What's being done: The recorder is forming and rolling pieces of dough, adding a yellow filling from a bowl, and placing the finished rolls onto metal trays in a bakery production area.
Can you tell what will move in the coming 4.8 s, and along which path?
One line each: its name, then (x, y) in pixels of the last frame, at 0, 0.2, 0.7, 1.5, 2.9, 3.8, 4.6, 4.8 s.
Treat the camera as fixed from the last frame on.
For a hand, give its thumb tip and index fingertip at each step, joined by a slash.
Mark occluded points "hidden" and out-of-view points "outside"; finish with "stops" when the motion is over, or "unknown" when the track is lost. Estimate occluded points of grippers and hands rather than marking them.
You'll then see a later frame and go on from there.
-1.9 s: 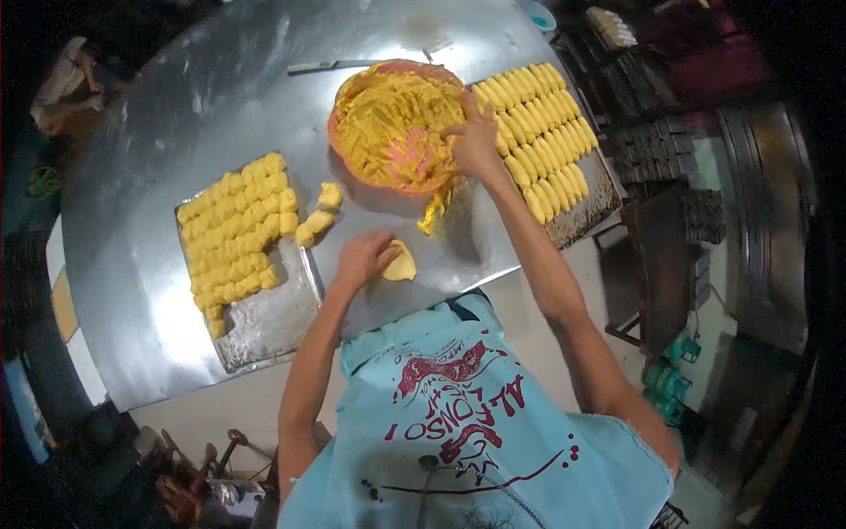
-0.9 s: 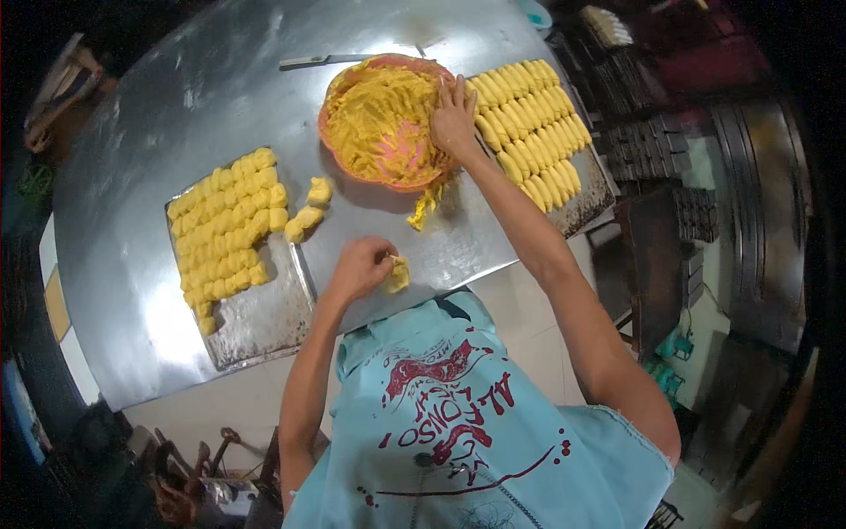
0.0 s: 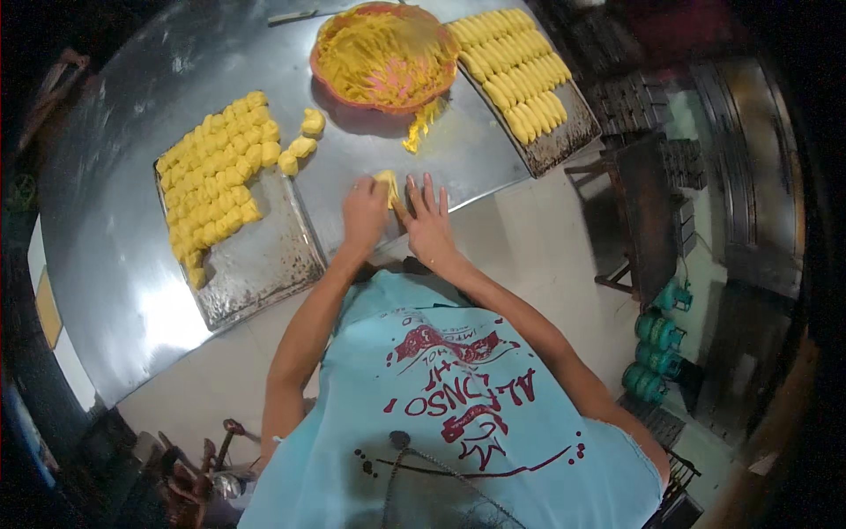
yellow dough piece: (386, 188) (388, 193) (384, 189) (393, 207) hidden hidden hidden hidden
yellow dough piece: (303, 147) (303, 147) (303, 147) (303, 147) (339, 179) (396, 173) (400, 178) (401, 181)
left hand: (389, 197)/(386, 188) (387, 192)/(381, 172) (387, 185)/(378, 158) (394, 222)/(390, 199) (329, 191)/(330, 172) (391, 169)/(394, 163) (387, 178)/(384, 166) (387, 178)/(384, 165)
right hand: (410, 222)/(398, 199) (419, 229)/(401, 204) (464, 171)/(465, 153) (451, 192)/(457, 179) (560, 138)/(561, 122) (413, 190)/(409, 166) (412, 199)/(402, 173) (416, 194)/(412, 166)

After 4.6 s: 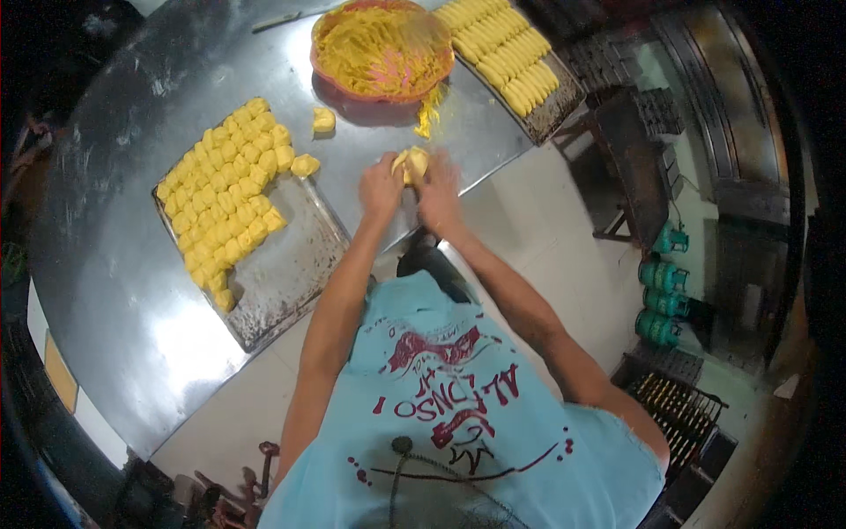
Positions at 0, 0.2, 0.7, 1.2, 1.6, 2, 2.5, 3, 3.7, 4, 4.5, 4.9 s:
yellow dough piece: (411, 165) (412, 168) (411, 163) (406, 169) (419, 188) (393, 171) (400, 178) (401, 180) (412, 178) (431, 191) (447, 200) (564, 64)
yellow dough piece: (304, 165) (304, 165) (304, 165) (304, 165) (304, 165) (304, 165) (304, 165) (304, 165) (304, 165) (304, 165) (313, 165) (405, 188)
left hand: (398, 168)/(393, 157) (398, 168)/(393, 155) (392, 168)/(389, 161) (387, 178)/(377, 173) (408, 175)/(405, 172) (379, 155)/(380, 151) (401, 191)/(396, 180) (395, 174)/(396, 150) (422, 189)/(408, 162) (433, 201)/(420, 183) (309, 181)/(310, 161) (395, 198)/(392, 186)
right hand: (424, 184)/(411, 161) (427, 179)/(419, 152) (417, 182)/(413, 156) (435, 164)/(414, 144) (367, 58)/(363, 47) (417, 148)/(398, 124) (432, 201)/(411, 179) (459, 165)/(447, 151) (469, 143)/(466, 124) (454, 185)/(450, 179) (456, 193)/(447, 191) (562, 68)/(564, 67)

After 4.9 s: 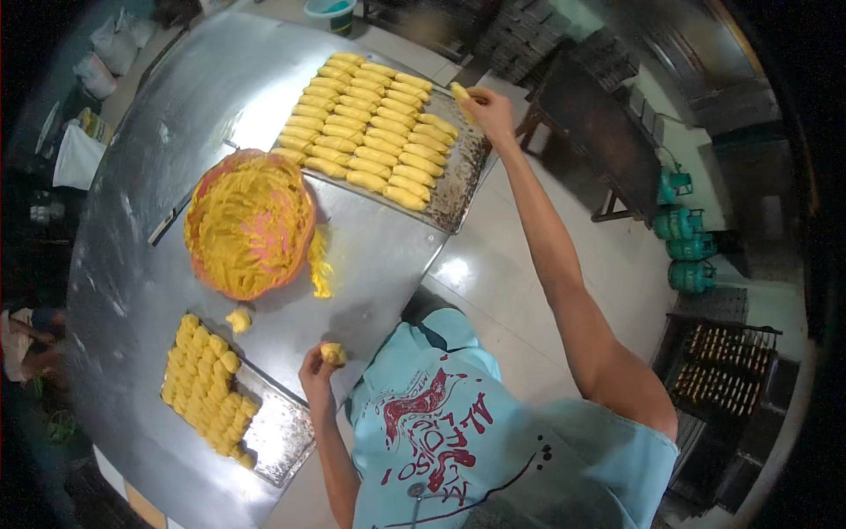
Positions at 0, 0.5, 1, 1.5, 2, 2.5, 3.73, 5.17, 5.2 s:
yellow dough piece: (463, 101) (437, 116) hidden hidden hidden hidden hidden hidden hidden
yellow dough piece: (333, 353) (332, 363) (304, 399) (331, 317) (349, 313) (335, 324) (329, 325) (331, 332) (332, 331)
left hand: (333, 357)/(328, 342) (328, 366)/(327, 354) (309, 394)/(304, 379) (332, 309)/(329, 301) (341, 310)/(331, 304) (325, 324)/(319, 320) (311, 310)/(313, 304) (316, 315)/(315, 310) (319, 315)/(317, 311)
right hand: (465, 104)/(468, 98) (471, 105)/(470, 99) (352, 266)/(334, 245) (355, 312)/(341, 294) (377, 308)/(367, 287) (364, 322)/(339, 305) (345, 317)/(310, 299) (363, 327)/(335, 309) (362, 329)/(334, 313)

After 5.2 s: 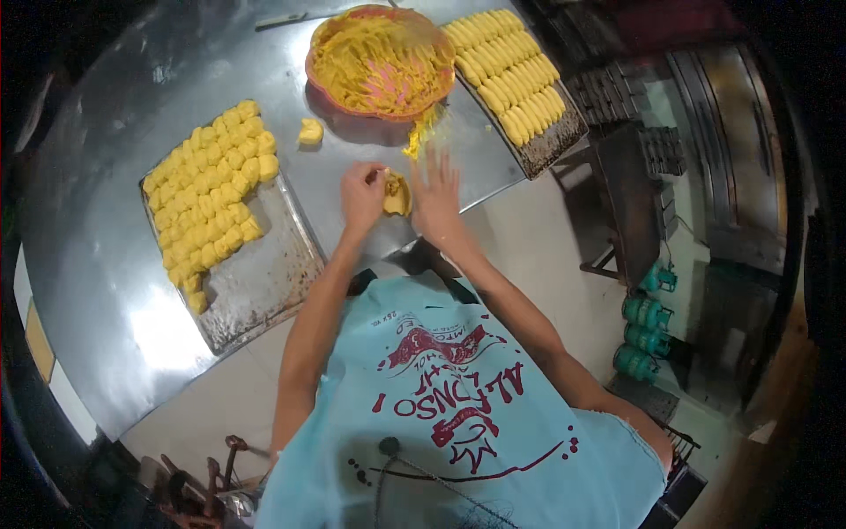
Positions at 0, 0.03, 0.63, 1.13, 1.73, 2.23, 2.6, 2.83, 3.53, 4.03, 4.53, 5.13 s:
yellow dough piece: (395, 193) (398, 192) (406, 209) (406, 202) (402, 209) (463, 214) (576, 130) (550, 96) hidden hidden hidden hidden
yellow dough piece: (309, 131) (309, 131) (309, 131) (309, 131) (309, 131) (309, 131) (299, 177) (316, 232) (368, 212) (379, 195) (411, 185) (418, 182)
left hand: (384, 174)/(383, 170) (387, 175)/(386, 172) (397, 197)/(391, 175) (411, 212)/(405, 184) (405, 219)/(398, 195) (357, 170)/(342, 148) (293, 189)/(291, 184) (306, 241)/(292, 234) (363, 217)/(363, 198) (378, 193)/(376, 187) (404, 184)/(400, 172) (399, 182)/(394, 174)
right hand: (421, 208)/(408, 177) (416, 211)/(403, 181) (433, 235)/(412, 216) (460, 177)/(463, 153) (452, 185)/(456, 163) (462, 212)/(468, 196) (568, 136)/(575, 130) (553, 101)/(555, 94) (458, 162)/(461, 132) (421, 154)/(421, 133) (429, 199)/(425, 171) (415, 199)/(407, 174)

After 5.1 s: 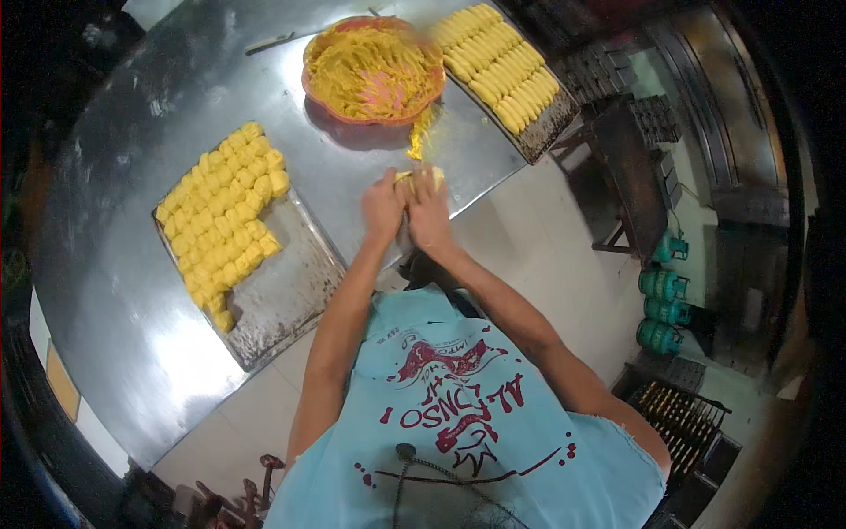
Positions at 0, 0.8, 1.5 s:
yellow dough piece: (419, 181) (431, 199) (393, 194)
left hand: (401, 185)/(394, 178) (414, 188)/(410, 181) (383, 177)/(381, 171)
right hand: (419, 199)/(406, 176) (391, 66)/(385, 48) (423, 219)/(404, 184)

